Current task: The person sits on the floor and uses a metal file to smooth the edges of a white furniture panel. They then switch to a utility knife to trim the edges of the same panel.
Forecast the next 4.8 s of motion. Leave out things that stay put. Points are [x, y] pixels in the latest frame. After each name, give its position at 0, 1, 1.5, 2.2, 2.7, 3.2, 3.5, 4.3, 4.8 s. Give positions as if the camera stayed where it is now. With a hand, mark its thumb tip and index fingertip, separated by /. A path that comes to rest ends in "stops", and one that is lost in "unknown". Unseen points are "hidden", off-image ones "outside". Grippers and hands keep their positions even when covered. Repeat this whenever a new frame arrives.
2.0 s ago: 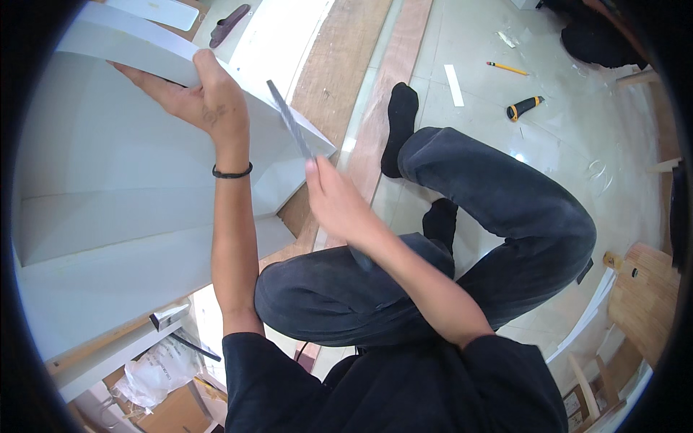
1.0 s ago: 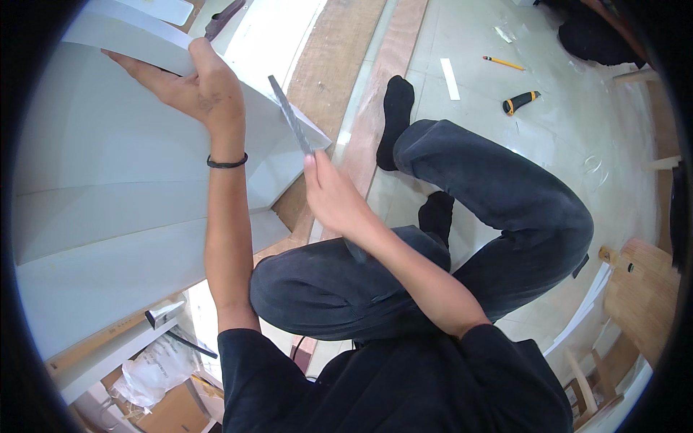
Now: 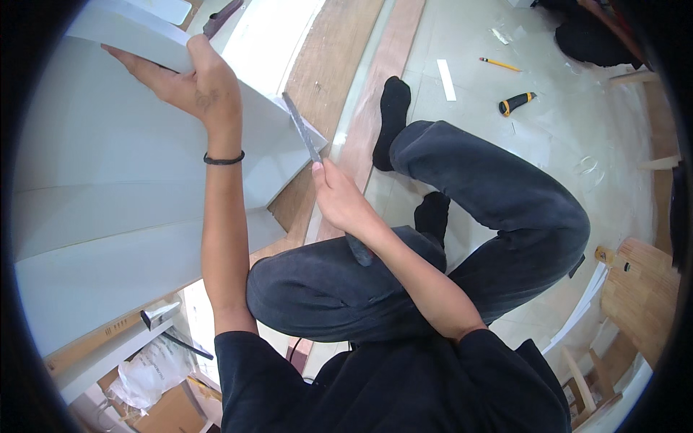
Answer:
metal file with red and black handle: [324, 176] [327, 165] [299, 161] [336, 176] [307, 157] [306, 157] [310, 168] [343, 139] [328, 187]
left hand: [201, 42]/[116, 41] [199, 40]/[114, 40] [201, 44]/[117, 38] [198, 44]/[114, 41] [195, 42]/[120, 41] [200, 38]/[119, 40] [198, 41]/[123, 37] [270, 113]/[214, 108] [182, 47]/[143, 50]
right hand: [313, 149]/[314, 161] [316, 147]/[318, 158] [307, 156]/[307, 167] [320, 160]/[320, 169] [297, 136]/[298, 154] [302, 140]/[302, 157] [304, 147]/[306, 165] [341, 128]/[338, 137] [331, 194]/[333, 211]

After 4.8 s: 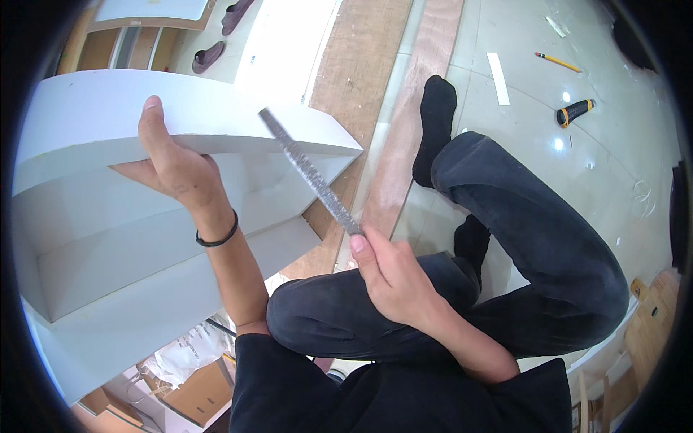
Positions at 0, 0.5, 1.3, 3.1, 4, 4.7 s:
metal file with red and black handle: [353, 231] [329, 232] [325, 191] [354, 180] [371, 175] [341, 181]
left hand: [153, 102]/[118, 108] [160, 106]/[114, 112] [157, 108]/[122, 112] [159, 101]/[106, 105] [162, 94]/[112, 97] [204, 93]/[133, 99]
right hand: [354, 245]/[359, 255] [320, 227]/[328, 237] [321, 206]/[328, 220] [353, 177]/[355, 190] [359, 164]/[364, 175] [350, 184]/[351, 195]

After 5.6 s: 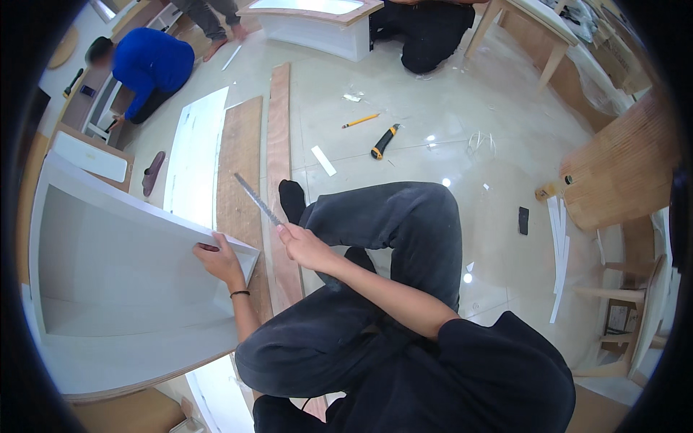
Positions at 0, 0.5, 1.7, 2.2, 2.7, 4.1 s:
metal file with red and black handle: [284, 229] [435, 151] [442, 229] stops
yellow and black utility knife: [384, 141] [384, 141] [384, 141] [382, 145] [302, 201] [273, 189]
left hand: [214, 232]/[203, 243] [223, 234]/[211, 242] [99, 194]/[74, 215] [73, 242]/[54, 251] [239, 197]/[223, 180] [258, 169]/[263, 176]
right hand: [277, 226]/[282, 240] [438, 169]/[426, 166] [419, 168]/[424, 167] [377, 140]/[388, 133] [307, 195]/[302, 198] [295, 206]/[288, 201]

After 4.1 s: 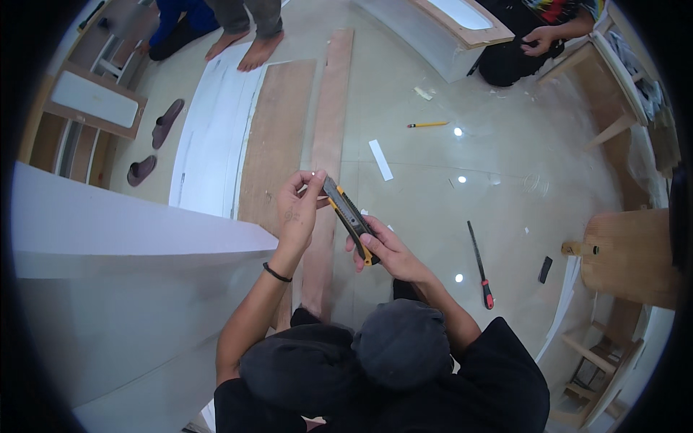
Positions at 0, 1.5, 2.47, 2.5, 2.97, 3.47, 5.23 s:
yellow and black utility knife: [351, 220] [343, 222] [345, 219] [344, 223] [346, 231] [344, 234] [300, 264]
left hand: [320, 173]/[323, 181] [332, 196]/[358, 207] [328, 188]/[339, 189] [327, 187]/[335, 187] [332, 189]/[335, 192] [322, 188]/[326, 189] unknown
right hand: [363, 235]/[349, 218] [355, 230]/[343, 218] [359, 221]/[345, 226] [360, 222]/[345, 226] [356, 232]/[347, 225] [357, 229]/[341, 227] [292, 252]/[294, 245]

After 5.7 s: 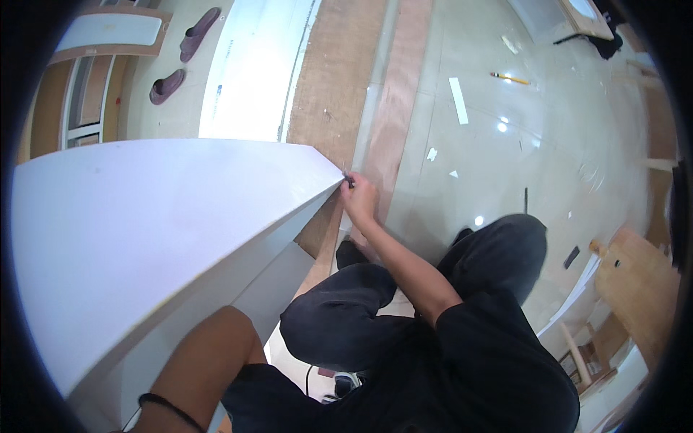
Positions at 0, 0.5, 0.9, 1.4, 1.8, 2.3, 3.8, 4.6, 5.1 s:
yellow and black utility knife: [354, 196] [360, 208] [357, 213] [350, 225] [342, 236] [333, 257] [341, 254] [320, 308] [286, 374]
right hand: [346, 181]/[348, 173] [344, 185]/[346, 175] [342, 188]/[343, 178] [333, 192]/[332, 181] [322, 195]/[322, 184] [304, 206]/[305, 192] [325, 219]/[331, 204] [303, 254]/[306, 234] [255, 318]/[255, 284]

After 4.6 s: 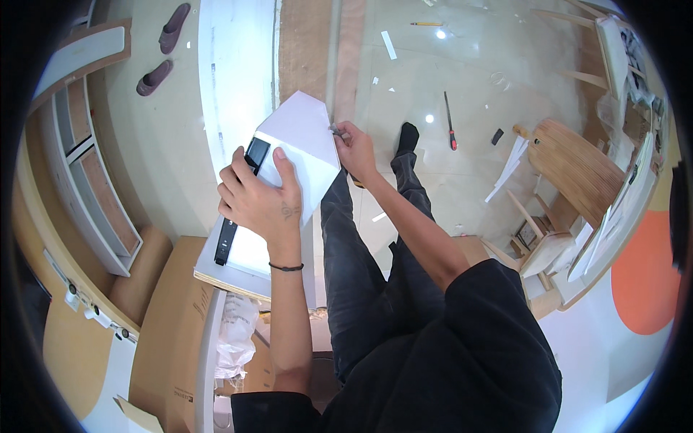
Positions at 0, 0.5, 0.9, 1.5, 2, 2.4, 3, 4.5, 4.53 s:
yellow and black utility knife: [346, 157] [350, 168] [352, 178] [369, 162] [342, 118] [342, 116] [347, 120] [359, 151] [360, 151]
left hand: [276, 151]/[241, 152] [275, 151]/[241, 153] [275, 151]/[242, 154] [335, 176]/[270, 126] [297, 193]/[270, 124] [299, 188]/[275, 123] [299, 184]/[273, 124] stops
right hand: [335, 137]/[334, 130] [337, 151]/[335, 141] [338, 164]/[336, 155] [375, 130]/[374, 122] [335, 95]/[335, 103] [330, 97]/[335, 107] [334, 100]/[339, 110] [343, 120]/[349, 135] [344, 121]/[350, 136]

